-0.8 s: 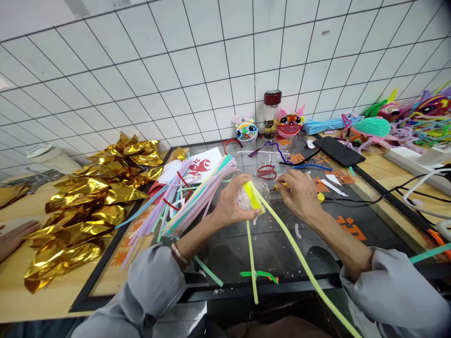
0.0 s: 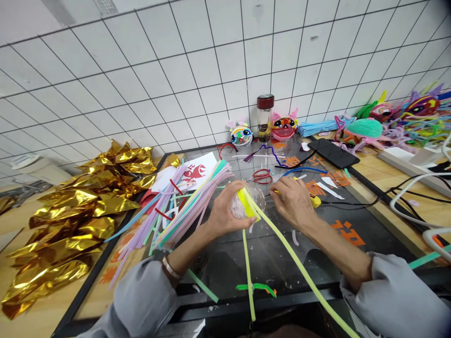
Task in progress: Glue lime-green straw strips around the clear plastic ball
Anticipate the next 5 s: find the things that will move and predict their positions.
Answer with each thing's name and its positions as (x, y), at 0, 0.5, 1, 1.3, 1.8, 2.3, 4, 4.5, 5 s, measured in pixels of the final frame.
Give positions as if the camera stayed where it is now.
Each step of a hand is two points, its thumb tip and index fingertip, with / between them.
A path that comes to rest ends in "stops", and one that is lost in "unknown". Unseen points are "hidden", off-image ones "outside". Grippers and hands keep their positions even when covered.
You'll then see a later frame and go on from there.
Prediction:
clear plastic ball with lime-green band: (247, 204) (248, 202) (243, 198) (242, 196) (237, 189) (247, 182) (259, 180) (263, 185) (268, 181)
long lime-green strip: (303, 270) (313, 271) (322, 276) (320, 278) (327, 245) (336, 241) (308, 206) (344, 174) (372, 167)
short lime-green strip: (248, 273) (248, 273) (248, 273) (248, 273) (239, 255) hidden (218, 184) hidden hidden
left hand: (255, 217)/(248, 186) (256, 216)/(248, 185) (252, 208)/(241, 181) (249, 205)/(238, 179) (245, 196)/(231, 172) (258, 193)/(243, 162) (266, 186)/(254, 168) (268, 189)/(257, 171) (278, 183)/(260, 164)
right hand: (274, 189)/(271, 194) (271, 189)/(269, 193) (275, 189)/(273, 193) (269, 205)/(271, 212) (243, 241)/(247, 248) (228, 237)/(207, 232) (293, 204)/(283, 199) outside outside/(323, 335)

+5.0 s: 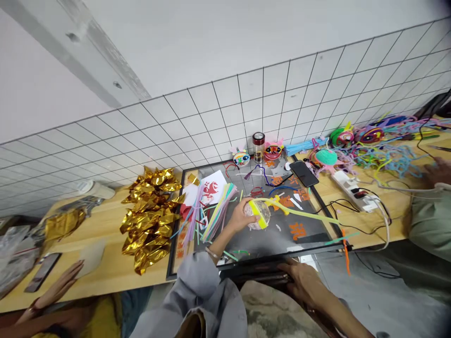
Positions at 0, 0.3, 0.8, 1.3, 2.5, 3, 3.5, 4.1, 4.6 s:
clear plastic ball with lime-green band: (257, 214) (257, 207) (259, 204) (256, 204) (251, 202) (256, 200) (261, 200) (263, 200) (266, 197)
yellow hot glue gun: (276, 203) (276, 203) (276, 203) (276, 203) (276, 201) (287, 181) (282, 177) (287, 171) (289, 166)
long lime-green strip: (300, 212) (277, 204) (300, 208) (284, 209) (230, 182) (263, 172) (299, 202) (277, 173) (276, 197)
left hand: (261, 218)/(254, 201) (261, 212)/(255, 194) (260, 206)/(254, 191) (259, 208)/(252, 192) (252, 204)/(246, 191) (256, 202)/(251, 190) (264, 203)/(257, 188) (264, 204)/(259, 186) (267, 202)/(263, 182)
right hand: (294, 284)/(278, 270) (296, 269)/(277, 250) (294, 266)/(286, 251) (282, 235)/(288, 242) (276, 205)/(281, 202) (285, 191)/(291, 191) (283, 185)/(288, 183) (286, 180)/(289, 179) (293, 176)/(297, 175)

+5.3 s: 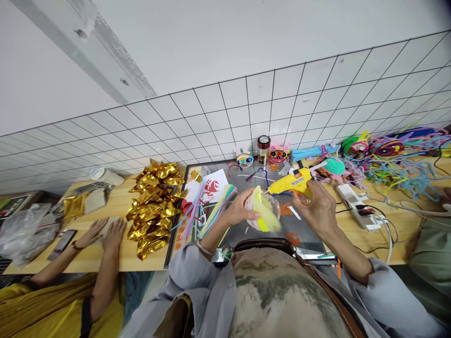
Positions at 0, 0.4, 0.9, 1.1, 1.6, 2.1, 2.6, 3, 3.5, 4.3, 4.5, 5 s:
yellow hot glue gun: (292, 182) (297, 186) (299, 189) (299, 191) (299, 189) stops
long lime-green strip: (268, 214) (310, 270) (285, 215) (316, 273) (287, 239) (303, 234) (330, 262) (306, 275) (290, 260) (299, 276) (321, 274) (300, 273)
right hand: (296, 192)/(300, 194) (299, 196)/(307, 202) (300, 198)/(306, 204) (300, 200)/(307, 207) (300, 199)/(307, 206) (302, 199)/(310, 208) stops

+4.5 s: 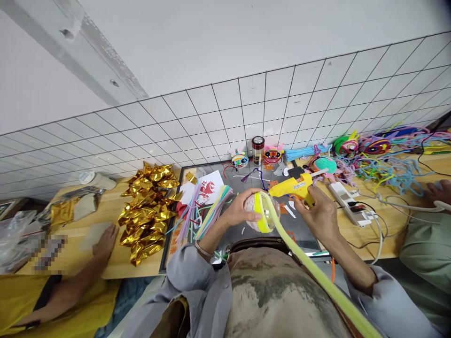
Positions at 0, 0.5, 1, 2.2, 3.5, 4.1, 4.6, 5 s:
clear plastic ball with lime-green band: (262, 211) (262, 212) (261, 210) (259, 209) (251, 195) (260, 207) stops
yellow hot glue gun: (295, 187) (295, 186) (294, 189) (292, 188) (270, 212) (275, 222) stops
long lime-green strip: (314, 269) (294, 270) (245, 211) (292, 254) (252, 139) (326, 194) (343, 206) (348, 225)
left hand: (263, 220)/(265, 195) (263, 221)/(264, 195) (259, 219)/(261, 194) (259, 218)/(260, 194) (251, 196)/(248, 183) (263, 213)/(260, 192) (262, 215)/(260, 192) (259, 215)/(259, 192)
right hand: (296, 196)/(305, 204) (295, 197)/(306, 206) (294, 199)/(307, 209) (294, 198)/(303, 207) (267, 215)/(269, 210) (261, 188)/(255, 183) (268, 193)/(263, 196) (270, 198)/(262, 199)

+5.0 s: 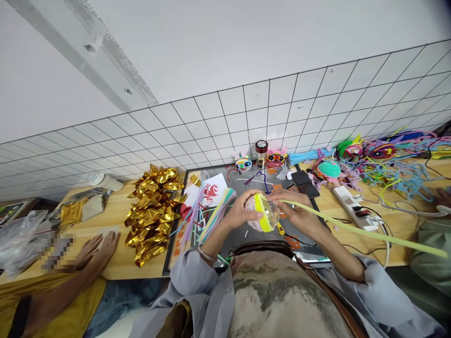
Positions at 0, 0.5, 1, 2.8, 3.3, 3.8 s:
clear plastic ball with lime-green band: (262, 212) (263, 212) (262, 211) (258, 200) stops
long lime-green strip: (352, 229) (354, 262) (324, 273) (311, 251) (305, 256) (305, 255)
left hand: (263, 218)/(262, 195) (266, 218)/(264, 195) (267, 217)/(263, 194) (259, 202)/(257, 184) (261, 198)/(262, 180) (259, 200)/(260, 183)
right hand: (274, 201)/(266, 202) (274, 205)/(264, 207) (271, 210)/(261, 207) (275, 248)/(271, 243) (271, 253)/(268, 250) (296, 232)/(296, 240)

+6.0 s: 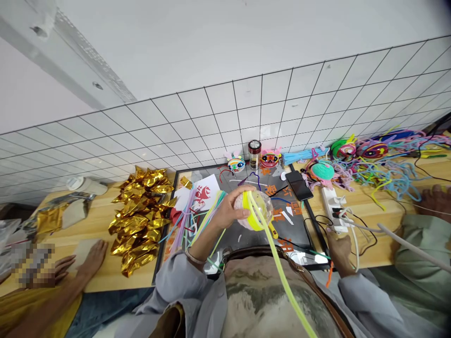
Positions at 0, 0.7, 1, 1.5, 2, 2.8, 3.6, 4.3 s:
clear plastic ball with lime-green band: (254, 210) (250, 213) (254, 209) (254, 206) (253, 213) (251, 216) (256, 223) (255, 224)
long lime-green strip: (282, 272) (306, 271) (322, 263) (322, 261) (313, 275) (304, 284) (337, 268) (329, 278)
left hand: (248, 215)/(252, 192) (254, 217)/(254, 194) (260, 212)/(258, 190) (260, 209)/(258, 189) (258, 217)/(257, 194) (253, 220)/(257, 196) (261, 223)/(261, 199) (262, 224)/(261, 200)
right hand: (325, 226)/(331, 228) (268, 220)/(262, 207) (271, 213)/(261, 210) (267, 212)/(259, 210) (261, 223)/(255, 212) (251, 237)/(254, 203) (272, 219)/(261, 215) (267, 230)/(258, 220)

